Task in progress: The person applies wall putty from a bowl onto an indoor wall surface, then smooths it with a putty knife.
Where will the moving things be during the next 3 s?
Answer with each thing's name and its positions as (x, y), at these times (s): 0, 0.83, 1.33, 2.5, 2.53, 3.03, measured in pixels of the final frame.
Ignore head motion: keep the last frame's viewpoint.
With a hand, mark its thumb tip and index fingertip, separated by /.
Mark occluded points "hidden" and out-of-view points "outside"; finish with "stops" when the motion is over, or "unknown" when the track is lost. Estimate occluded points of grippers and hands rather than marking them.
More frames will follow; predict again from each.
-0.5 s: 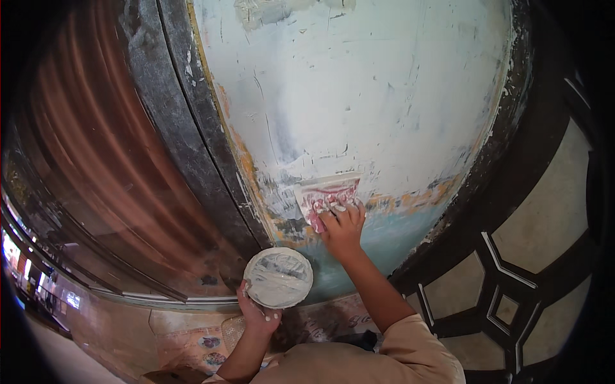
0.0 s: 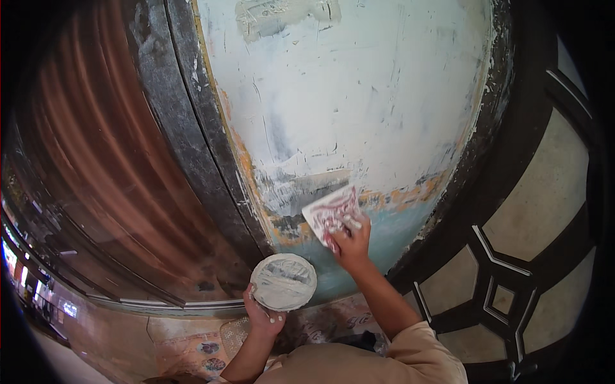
round bowl of white putty: (283, 281) (292, 285) (287, 288) (354, 275) (357, 274) (330, 280)
red putty scraper: (332, 214) (333, 228) (328, 201) (358, 253) (361, 250) (365, 242)
left hand: (250, 284)/(269, 270) (256, 287)/(277, 271) (252, 290)/(272, 274) (322, 278)/(337, 257) (323, 279)/(337, 257) (297, 294)/(309, 269)
right hand: (328, 234)/(329, 230) (330, 250)/(328, 244) (324, 223)/(321, 215) (363, 243)/(355, 229) (365, 242)/(356, 229) (375, 250)/(369, 235)

